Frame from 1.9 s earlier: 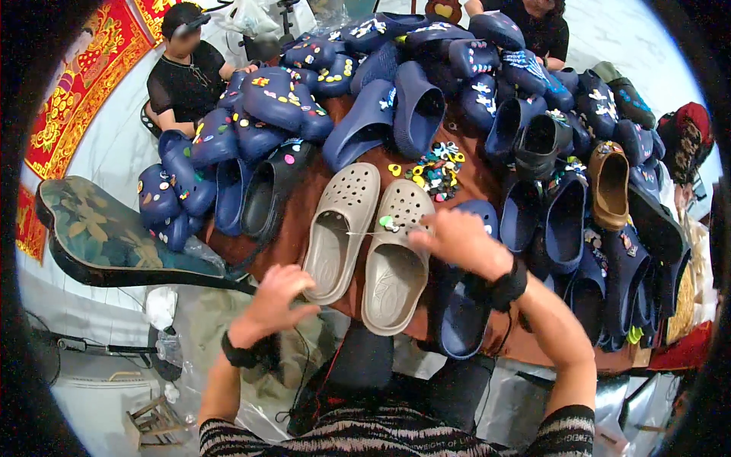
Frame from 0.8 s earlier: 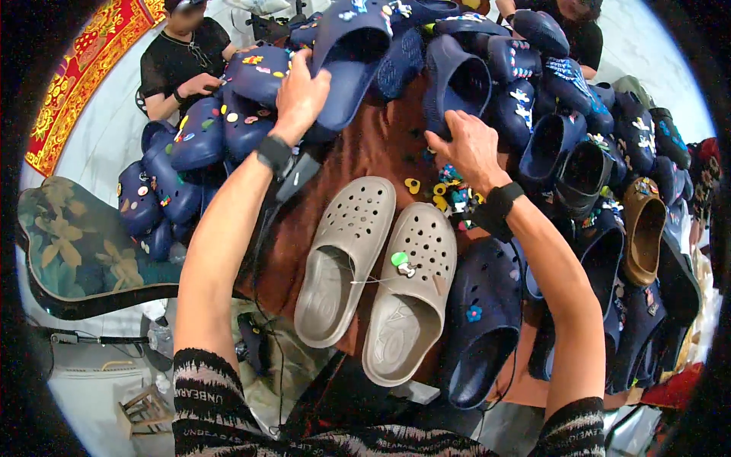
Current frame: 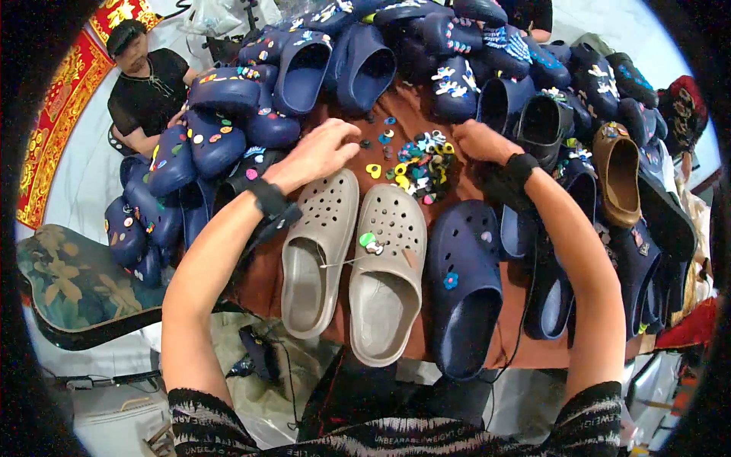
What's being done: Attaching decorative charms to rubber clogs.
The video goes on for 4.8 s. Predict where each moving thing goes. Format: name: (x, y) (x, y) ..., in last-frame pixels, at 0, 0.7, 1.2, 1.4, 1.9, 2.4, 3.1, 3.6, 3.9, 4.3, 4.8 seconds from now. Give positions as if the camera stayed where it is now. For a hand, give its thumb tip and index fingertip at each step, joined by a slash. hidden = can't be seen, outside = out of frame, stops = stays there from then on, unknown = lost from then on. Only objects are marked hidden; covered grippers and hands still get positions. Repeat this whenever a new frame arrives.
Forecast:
navy clog with blue flower charm: (465, 286) (465, 286) (465, 286) (465, 286) (465, 286) (465, 286) (465, 286) (447, 290) (431, 295) (399, 298) (402, 290)
plain grey clog: (319, 251) (319, 251) (319, 251) (319, 251) (319, 251) (319, 251) (319, 251) (309, 240) (263, 221) (267, 244) (267, 244)
grey clog with charms: (387, 272) (387, 272) (387, 272) (387, 272) (387, 272) (387, 272) (387, 272) (380, 273) (318, 257) (317, 271) (317, 271)
pile of colorful charms: (419, 162) (419, 162) (419, 162) (419, 162) (419, 162) (412, 173) (406, 172) stops
left hand: (354, 148)/(355, 133) (403, 111)/(398, 109) (408, 95)/(408, 89) (404, 114)/(400, 109) (355, 145)/(355, 133) (405, 141)/(413, 125) (353, 195)/(365, 167) (351, 276)/(361, 241) (279, 252)/(296, 220) (339, 307)/(341, 282) (386, 315)/(377, 279)
right hand: (459, 142)/(455, 144) (419, 118)/(420, 116) (419, 111)/(423, 109) (419, 140)/(419, 135) (457, 164)/(454, 162) (453, 162)/(443, 154) (479, 318)/(501, 262) (465, 313)/(492, 270) (445, 320)/(476, 274) (442, 289)/(442, 275) (445, 160)/(447, 157)

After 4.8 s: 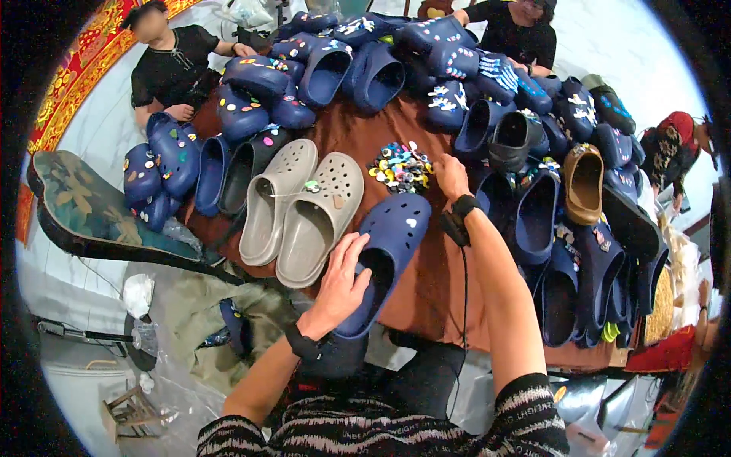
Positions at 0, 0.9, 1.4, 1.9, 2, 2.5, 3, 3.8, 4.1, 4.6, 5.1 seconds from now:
navy clog with blue flower charm: (385, 254) (399, 270) (395, 272) (397, 271) stops
yellow heart charm: (431, 168) (436, 202) (422, 214) stops
round red and white charm: hidden hidden hidden hidden hidden hidden hidden (405, 163) (414, 163) (411, 210) (412, 213)
left hand: (368, 273)/(365, 236) (375, 275)/(384, 242) stops
right hand: (436, 163)/(438, 161) (438, 209)/(439, 206) (432, 220)/(430, 214) (436, 225)/(429, 222) (433, 225)/(429, 222) (428, 221)/(429, 215) (428, 222)/(426, 214) (406, 166)/(410, 169) (417, 167)/(418, 171) (409, 210)/(416, 210) (413, 217)/(424, 207)

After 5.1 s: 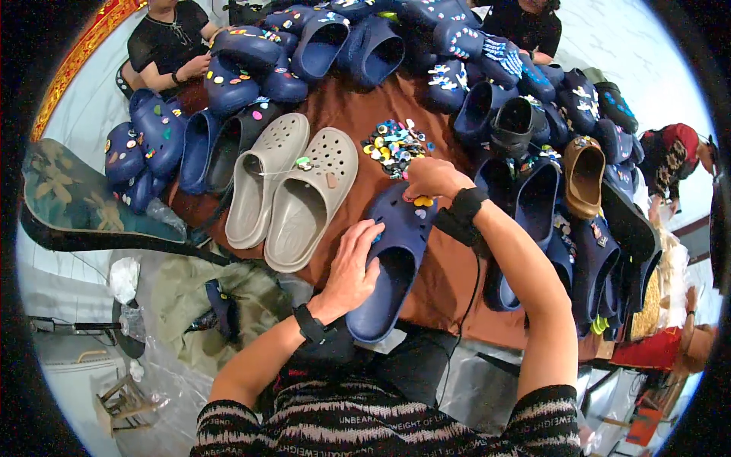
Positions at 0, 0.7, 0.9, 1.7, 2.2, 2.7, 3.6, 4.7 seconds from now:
small blue and pink charm: hidden hidden (430, 143) (437, 192) (423, 231) (421, 224) (425, 233) (421, 237)
right hand: (408, 198)/(420, 188) (440, 149)/(443, 151) (434, 147)/(433, 141) (440, 190)/(439, 193) (428, 228)/(428, 230) (422, 223)/(427, 227) (427, 235)/(429, 243) (441, 208)/(427, 202)

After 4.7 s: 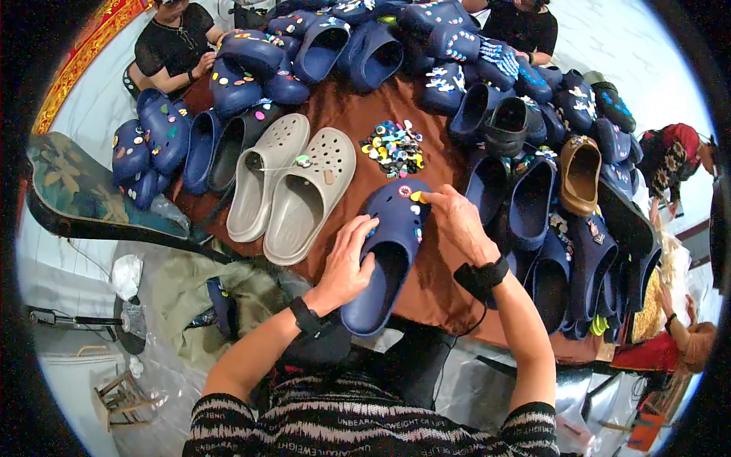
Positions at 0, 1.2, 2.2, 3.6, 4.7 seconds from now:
right hand: (436, 205)/(423, 199) (423, 205)/(421, 201) (415, 200)/(426, 182) (417, 200)/(416, 193) (416, 199)/(411, 180)

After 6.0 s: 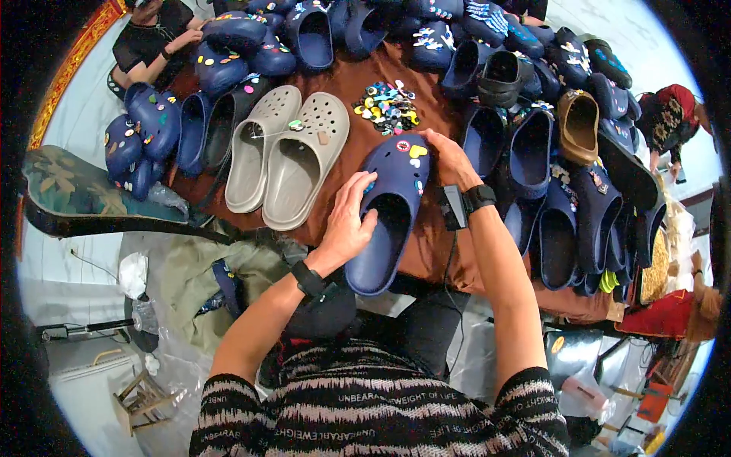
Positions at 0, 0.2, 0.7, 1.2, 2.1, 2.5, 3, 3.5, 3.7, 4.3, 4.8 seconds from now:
left hand: (369, 213)/(371, 175) (372, 201)/(371, 174) (342, 164)/(351, 160) (368, 174)/(376, 164) (360, 187)/(367, 175) (357, 191)/(364, 177) (360, 192)/(367, 178) (359, 193)/(366, 178) (362, 192)/(368, 177) (356, 207)/(359, 190) (406, 232)/(400, 220)
right hand: (425, 131)/(413, 134) (428, 132)/(418, 134) (430, 136)/(420, 137) (442, 143)/(433, 142) (440, 144)/(435, 140) (463, 138)/(441, 140) (499, 142)/(494, 125) (501, 150)/(492, 136) (481, 152)/(466, 140) (467, 116)/(450, 114) (458, 83)/(436, 86)

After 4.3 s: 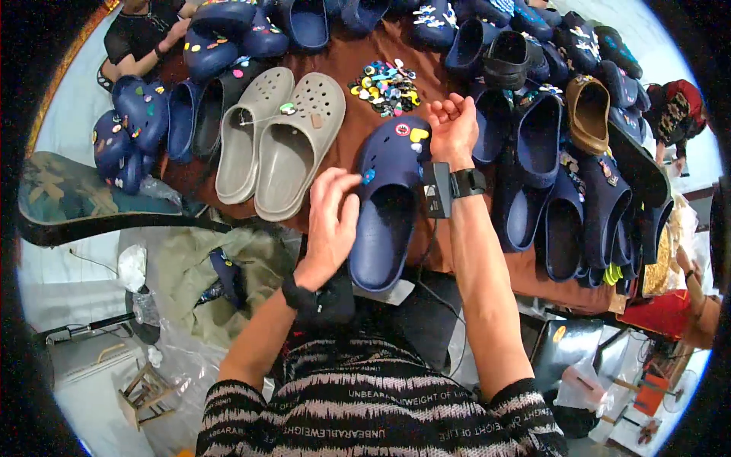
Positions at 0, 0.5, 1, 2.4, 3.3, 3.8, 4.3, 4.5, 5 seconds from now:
black and yellow charm: hidden hidden hidden (418, 94) (382, 138) stops
left hand: (352, 196)/(355, 177) (405, 224)/(399, 211) (380, 205)/(384, 202) (356, 183)/(359, 167) (362, 184)/(362, 169) stops
right hand: (471, 97)/(452, 96) (462, 63)/(437, 66) (440, 59)/(428, 78) (425, 94)/(420, 90) (392, 141)/(391, 135) (399, 142)/(400, 126) (399, 142)/(408, 129) (412, 91)/(418, 89) (404, 78)/(389, 76)

